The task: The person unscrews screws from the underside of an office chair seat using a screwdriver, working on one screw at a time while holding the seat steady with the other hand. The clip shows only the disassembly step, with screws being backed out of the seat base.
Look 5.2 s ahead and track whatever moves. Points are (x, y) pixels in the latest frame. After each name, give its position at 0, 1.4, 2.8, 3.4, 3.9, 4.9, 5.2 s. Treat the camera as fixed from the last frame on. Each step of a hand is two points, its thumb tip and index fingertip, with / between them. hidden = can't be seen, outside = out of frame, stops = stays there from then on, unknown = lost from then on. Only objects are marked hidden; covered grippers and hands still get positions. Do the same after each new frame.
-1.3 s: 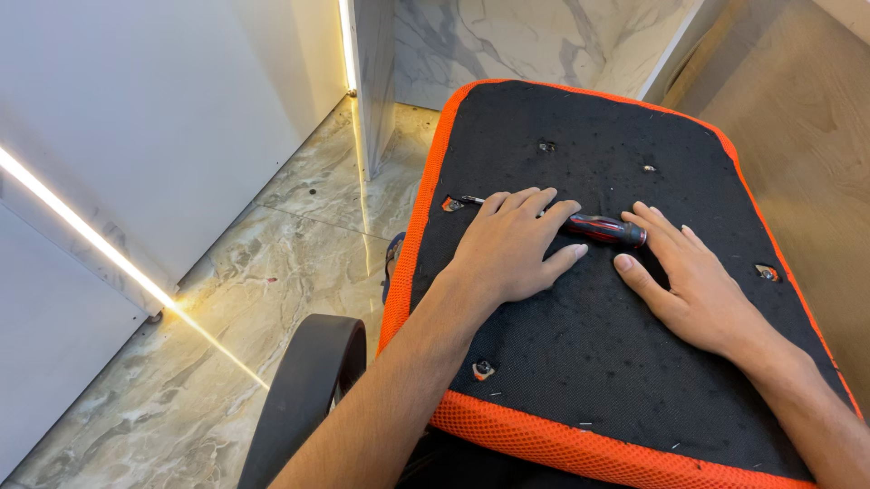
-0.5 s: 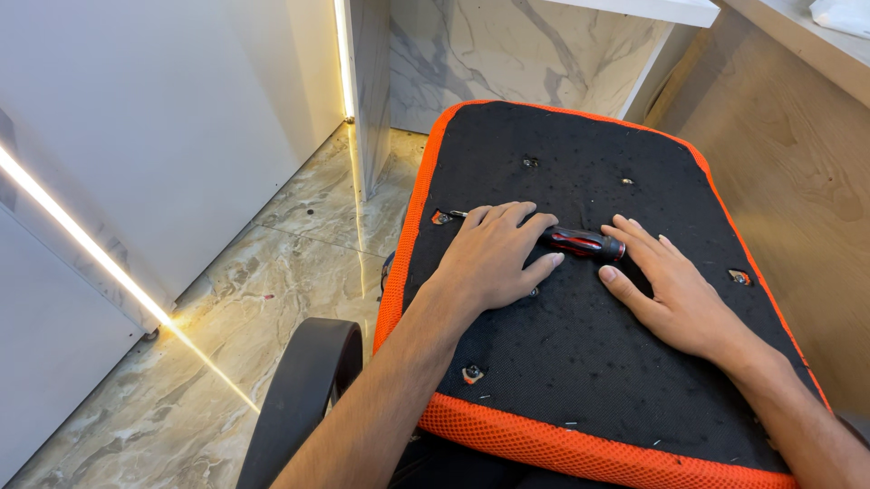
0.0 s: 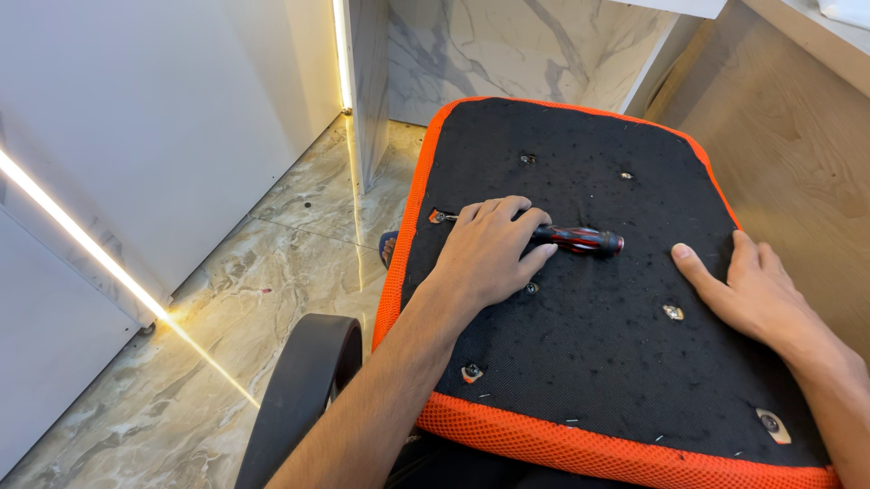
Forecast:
red and black screwdriver: (546, 235) (641, 234) (775, 234) (783, 246) (751, 225) (729, 216) (731, 219)
small dark screw: (673, 312) (673, 312) (668, 304) (674, 302) (670, 293) stops
left hand: (551, 251)/(541, 226) (646, 246)/(627, 229) (651, 309)/(666, 303) (670, 314)/(659, 299) (668, 306)/(656, 293) stops
right hand: (680, 252)/(746, 236) (712, 223)/(677, 205) (844, 189)/(796, 170) (869, 201)/(831, 177) (840, 191)/(773, 167) (782, 182)/(729, 192) (802, 181)/(729, 187)

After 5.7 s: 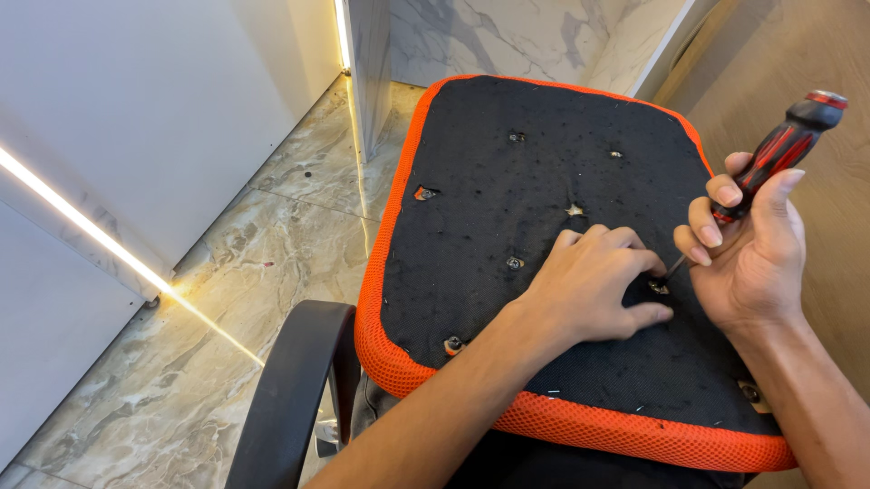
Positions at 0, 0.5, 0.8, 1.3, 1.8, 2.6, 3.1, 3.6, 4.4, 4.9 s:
left hand: (666, 320)/(660, 275) (605, 471)/(600, 316) (600, 462)/(602, 315) (666, 308)/(652, 283) (668, 292)/(662, 282) (669, 295)/(654, 284) stops
right hand: (801, 175)/(734, 177) (810, 175)/(731, 177) (792, 173)/(725, 178) (812, 185)/(745, 183) (833, 185)/(742, 173) (820, 184)/(732, 170) (812, 188)/(733, 181) (794, 187)/(737, 182) (801, 188)/(748, 185) (801, 184)/(750, 179)

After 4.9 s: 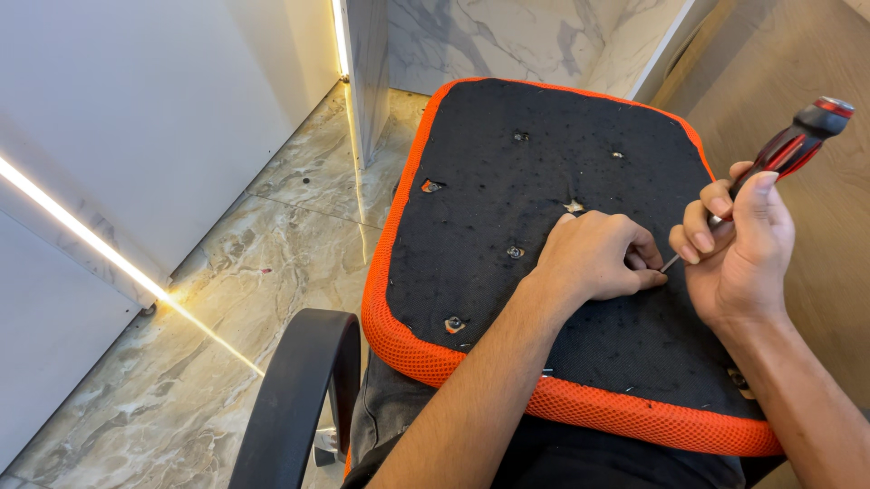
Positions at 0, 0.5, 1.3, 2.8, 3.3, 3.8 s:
left hand: (659, 284)/(647, 275) (661, 284)/(648, 273) (661, 283)/(649, 273) (479, 181)/(402, 195) (471, 189)/(409, 216) (502, 190)/(450, 137)
right hand: (781, 174)/(735, 171) (814, 171)/(735, 157) (813, 176)/(728, 170) (770, 167)/(727, 162) (780, 165)/(723, 162) (773, 164)/(721, 166)

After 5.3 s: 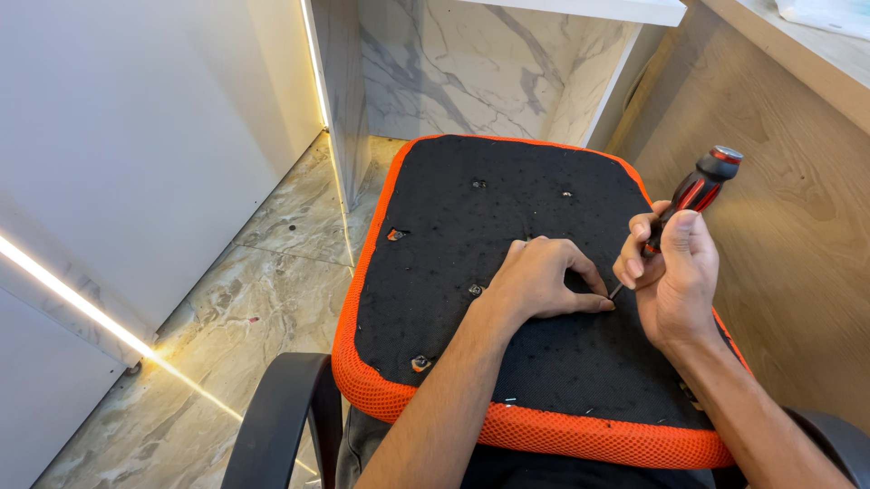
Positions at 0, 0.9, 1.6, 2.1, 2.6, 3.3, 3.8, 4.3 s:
left hand: (609, 311)/(599, 298) (605, 307)/(596, 296) (604, 307)/(597, 296) (603, 306)/(596, 297) (589, 292)/(605, 249) (579, 287)/(592, 262) (581, 280)/(593, 264) (578, 283)/(588, 273)
right hand: (693, 211)/(655, 208) (707, 208)/(641, 195) (706, 206)/(651, 197) (698, 209)/(651, 203) (678, 212)/(660, 204) (692, 216)/(645, 209) (687, 217)/(652, 209) (706, 218)/(648, 203)

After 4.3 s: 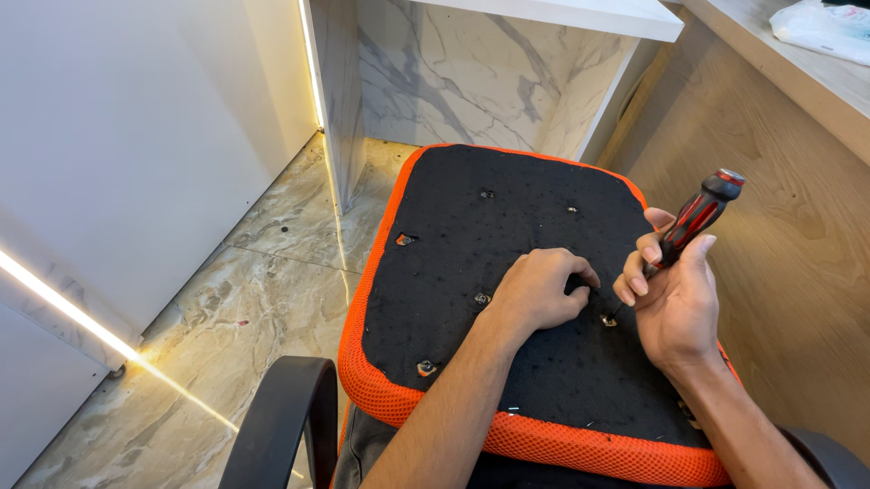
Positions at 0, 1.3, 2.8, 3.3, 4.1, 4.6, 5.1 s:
right hand: (712, 234)/(655, 217) (728, 236)/(670, 225) (729, 231)/(663, 209) (707, 234)/(666, 223) (687, 231)/(662, 223) (710, 227)/(665, 214) (726, 226)/(661, 210)

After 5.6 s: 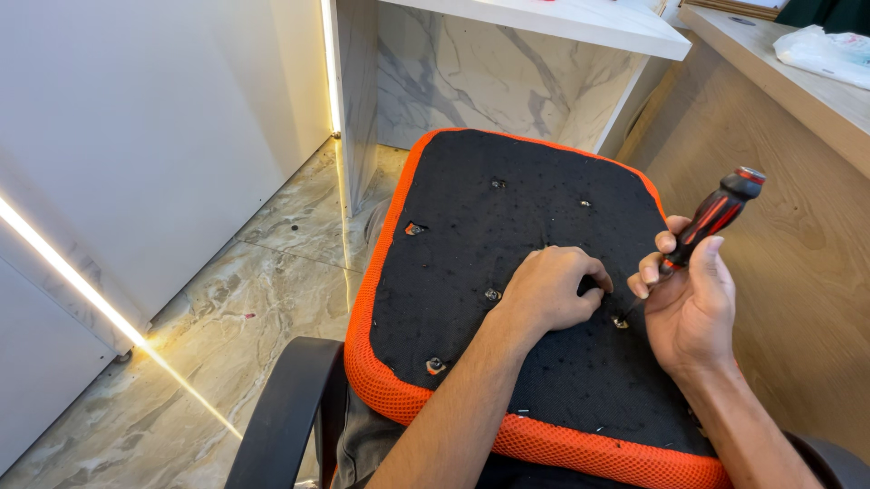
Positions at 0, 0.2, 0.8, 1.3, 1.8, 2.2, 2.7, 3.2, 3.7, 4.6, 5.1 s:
left hand: (595, 296)/(605, 291) (594, 294)/(606, 289) (561, 260)/(538, 219) (557, 261)/(536, 221) (559, 261)/(534, 222) (559, 263)/(535, 224) stops
right hand: (723, 237)/(676, 221) (720, 238)/(681, 221) (712, 235)/(680, 225) (718, 237)/(685, 226) (741, 241)/(675, 219) (727, 239)/(667, 224) (718, 237)/(673, 226) (705, 257)/(666, 213) (746, 240)/(674, 221) (721, 233)/(683, 224) (708, 243)/(669, 225)

